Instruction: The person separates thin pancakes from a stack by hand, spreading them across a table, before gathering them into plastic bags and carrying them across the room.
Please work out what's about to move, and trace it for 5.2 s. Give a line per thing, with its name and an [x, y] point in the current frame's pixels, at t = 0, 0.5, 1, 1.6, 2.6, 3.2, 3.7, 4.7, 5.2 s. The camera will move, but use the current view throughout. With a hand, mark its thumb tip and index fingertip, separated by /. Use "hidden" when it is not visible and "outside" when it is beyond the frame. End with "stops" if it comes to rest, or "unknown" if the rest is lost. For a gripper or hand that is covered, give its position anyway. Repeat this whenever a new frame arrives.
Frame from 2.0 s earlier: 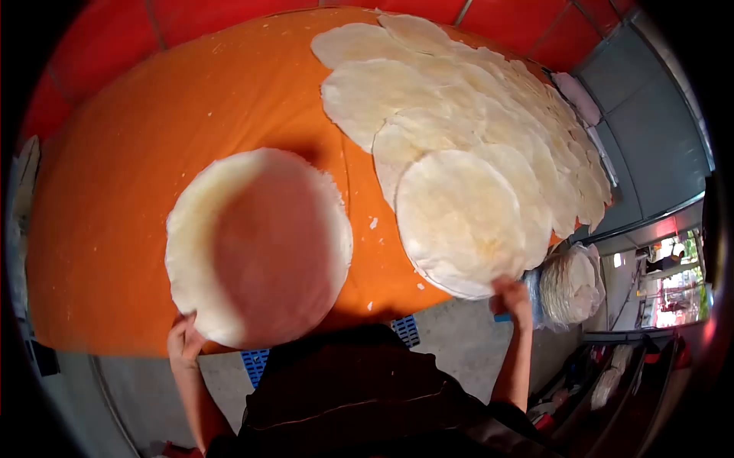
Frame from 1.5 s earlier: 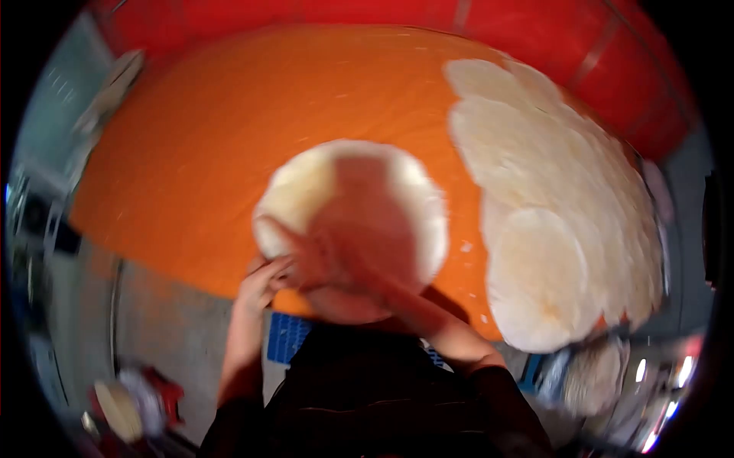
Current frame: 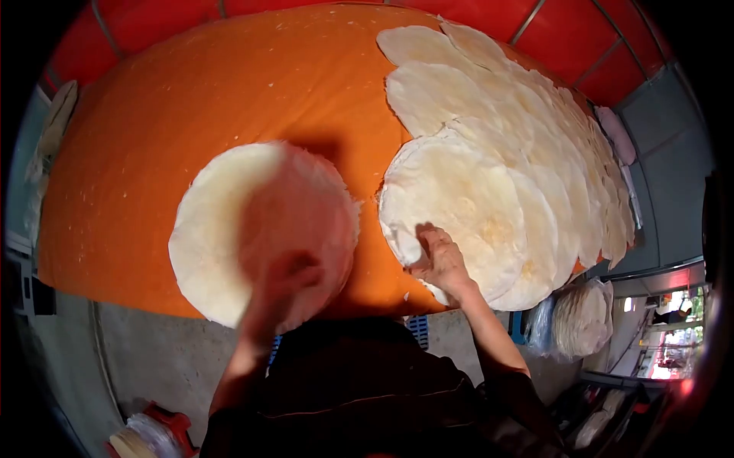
thin round pancake: [450, 222] [452, 222] [448, 227] [592, 172] [448, 230] [449, 221] stops
thin round pancake: hidden hidden hidden hidden hidden [277, 251] [274, 238] [261, 189] [410, 3]
left hand: [314, 274]/[314, 260] [427, 232]/[421, 244] [417, 237]/[426, 236] [411, 240]/[411, 233] [228, 324]/[230, 315] [223, 310]/[206, 294] [226, 322]/[220, 305] [221, 307]/[228, 296] [221, 310]/[225, 302]
right hand: [419, 259]/[424, 233] [433, 241]/[430, 242] [453, 234]/[448, 218] [633, 131]/[626, 126] [428, 171]/[426, 157] [250, 302]/[235, 276] [249, 309]/[240, 290] [284, 61]/[291, 66] outside

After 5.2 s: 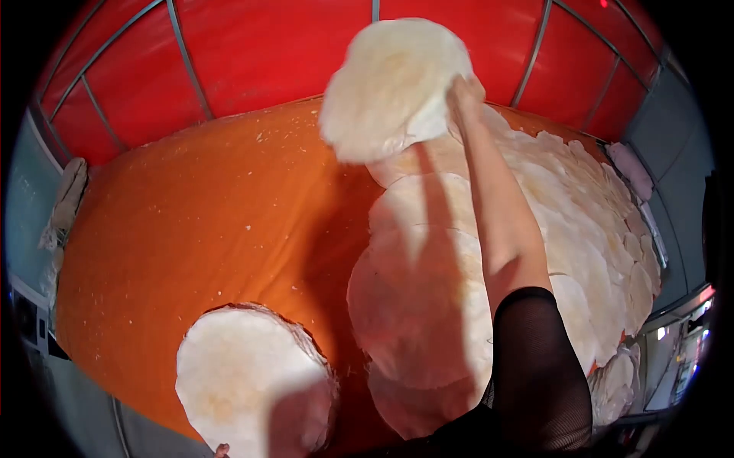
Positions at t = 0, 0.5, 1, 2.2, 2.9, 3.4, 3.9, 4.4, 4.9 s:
stack of thin pancakes: [255, 384] [253, 392] [236, 403] [248, 395] [255, 387] [255, 386] [253, 413] outside outside
thin round pancake: [396, 89] [425, 134] [425, 134] [425, 134] [425, 134] [425, 134] hidden hidden hidden
thin round pancake: hidden hidden [247, 407] [255, 406] [322, 252] [453, 377] [480, 393] [480, 393] hidden
left hand: [224, 446]/[228, 436] outside/[197, 439] [212, 454]/[198, 433] outside/[214, 442] [205, 433]/[219, 423] [218, 445]/[220, 429] outside outside [614, 456]/[614, 454]
right hand: [453, 76]/[454, 78] [261, 361]/[250, 342] [228, 455]/[219, 430] [225, 437]/[229, 429] [391, 180]/[388, 173] [547, 316]/[545, 314] outside outside outside

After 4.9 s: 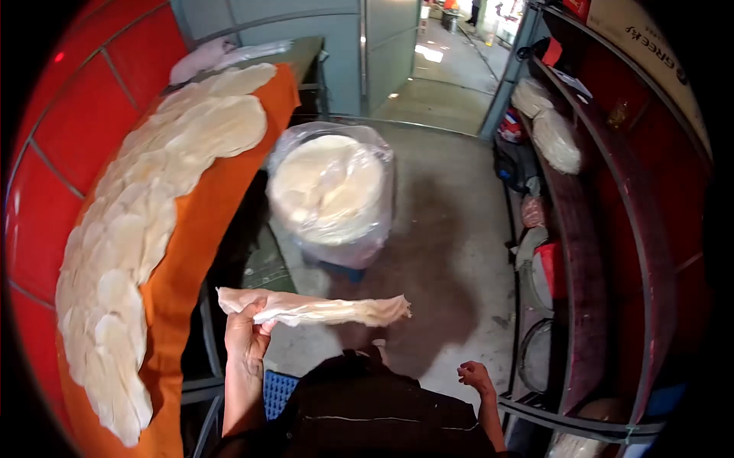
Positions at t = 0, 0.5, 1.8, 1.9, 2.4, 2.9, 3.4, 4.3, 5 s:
stack of thin pancakes: [312, 308] [389, 160] [276, 99] [259, 99] [238, 103] stops
bundle of plastic bags with green tie: hidden hidden [264, 45] [264, 45] [264, 45] [264, 43] [265, 22] [271, 36] [269, 39]
left hand: [257, 299]/[260, 294] [399, 113]/[392, 113] [280, 28]/[276, 29] [255, 29]/[254, 31] [254, 54]/[245, 61] [259, 43]/[257, 50] [268, 31]/[261, 33] [258, 47]/[253, 52] [272, 45]/[267, 50]
right hand: [459, 369]/[460, 369] [511, 301]/[510, 304] [359, 71]/[362, 71] [336, 55]/[336, 57] [271, 43]/[270, 36] [273, 43]/[269, 44] [280, 21]/[274, 20] [254, 42]/[253, 38] [264, 41]/[263, 43]

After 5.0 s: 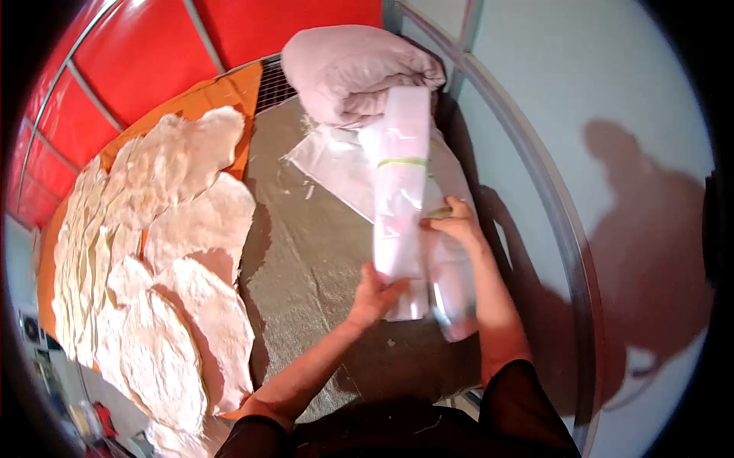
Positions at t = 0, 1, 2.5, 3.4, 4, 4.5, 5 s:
stack of thin pancakes: [158, 357] [158, 357] [172, 370] [159, 368] [163, 368] [166, 365] [157, 369]
bundle of plastic bags with green tie: [401, 197] [244, 312] stops
bundle of plastic bags with green tie: [445, 235] [338, 332] stops
thin round pancake: hidden hidden [131, 370] [118, 257] stops
thin round pancake: hidden hidden hidden [148, 378] [150, 388] [99, 223] [225, 261]
left hand: [405, 284]/[384, 271] [165, 427]/[166, 419] [153, 411]/[154, 409] [131, 398]/[129, 393] [142, 410]/[141, 405] [158, 422]/[157, 416] [135, 401]/[134, 394]
right hand: [425, 225]/[443, 204] [157, 366]/[154, 354] [126, 363]/[125, 365] [135, 407]/[116, 370] [142, 391]/[138, 381] [65, 228]/[67, 217] [131, 384]/[123, 337]

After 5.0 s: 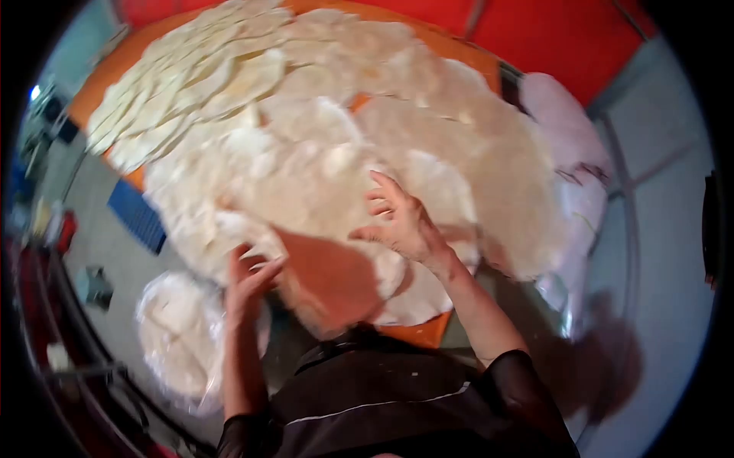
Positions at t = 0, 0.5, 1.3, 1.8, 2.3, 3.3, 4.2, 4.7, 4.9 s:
stack of thin pancakes: [315, 235] [307, 243] [294, 204] [279, 219] [271, 211] [291, 217] [279, 208] stops
thin round pancake: hidden [258, 274] [474, 133] [502, 295] [396, 195] stops
thin round pancake: hidden hidden hidden hidden [239, 224] [462, 33] hidden hidden hidden
left hand: [278, 262]/[251, 246] [262, 285]/[245, 261] [197, 212]/[196, 205] [185, 263]/[202, 245] [212, 239]/[214, 221] [189, 267]/[204, 257] [217, 237]/[218, 221] [199, 232]/[209, 232] [211, 223]/[212, 218]
right hand: [352, 239]/[378, 175] [270, 300]/[263, 250] [555, 93]/[543, 78] [442, 326]/[449, 308] [218, 266]/[236, 203] outside [230, 239]/[231, 205] [232, 204]/[230, 216] [221, 209]/[225, 222]

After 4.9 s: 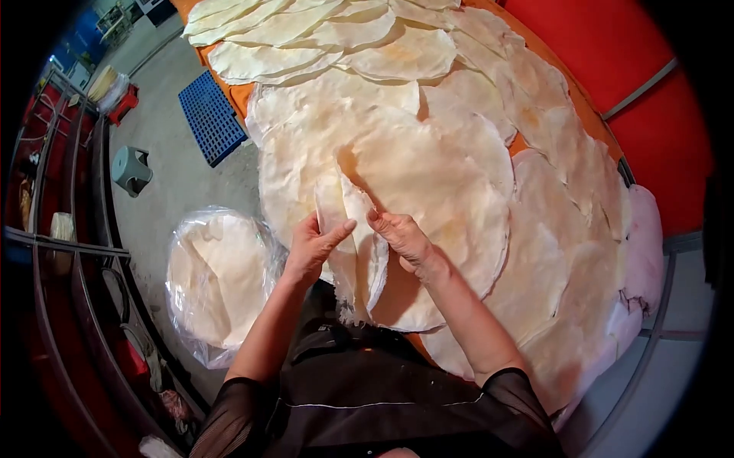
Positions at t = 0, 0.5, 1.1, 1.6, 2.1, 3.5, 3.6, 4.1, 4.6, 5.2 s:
stack of thin pancakes: [415, 227] [408, 227] [409, 243] [424, 220] [441, 224] [429, 221] [427, 223] [429, 241] [421, 232] [401, 244]
thin round pancake: [367, 240] [374, 235] [469, 207] [635, 122] [628, 169] [628, 169] [628, 169] hidden hidden hidden
thin round pancake: hidden hidden hidden hidden [424, 226] [577, 157] [583, 151] [538, 149] stops
thin round pancake: hidden hidden hidden hidden hidden hidden hidden [408, 246] [373, 233] [389, 231]
left hand: [351, 224]/[345, 211] [324, 248]/[329, 224] [307, 218]/[315, 223] [316, 219]/[323, 225] [339, 232]/[344, 207] [352, 220]/[348, 204] [343, 228]/[341, 207] [345, 229]/[342, 198] [354, 224]/[347, 203] [314, 202]/[323, 205]
right hand: [372, 214]/[361, 224] [376, 224]/[371, 226] [527, 163]/[519, 159] [614, 87]/[612, 87] [550, 161]/[551, 160] [598, 128]/[595, 131] [591, 116]/[588, 116] [423, 217]/[430, 159] [366, 240]/[367, 192] [433, 204]/[424, 196]

